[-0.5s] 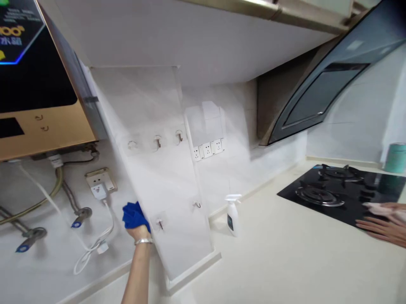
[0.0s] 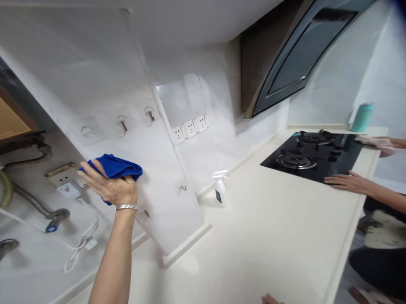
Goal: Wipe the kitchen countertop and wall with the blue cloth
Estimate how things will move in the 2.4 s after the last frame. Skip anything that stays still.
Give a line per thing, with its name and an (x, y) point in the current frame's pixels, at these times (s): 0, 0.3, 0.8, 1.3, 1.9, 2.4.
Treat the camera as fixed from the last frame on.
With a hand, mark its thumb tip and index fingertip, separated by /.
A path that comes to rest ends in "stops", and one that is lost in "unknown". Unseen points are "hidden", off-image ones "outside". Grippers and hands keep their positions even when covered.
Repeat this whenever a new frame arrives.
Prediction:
blue cloth: (114, 171) (150, 172) (183, 228) (199, 222) (188, 236) (167, 273)
left hand: (123, 171)/(92, 160) (166, 172)/(157, 155) (187, 228)/(190, 217) (200, 228)/(211, 219) (190, 242)/(201, 235) (174, 278)/(182, 263)

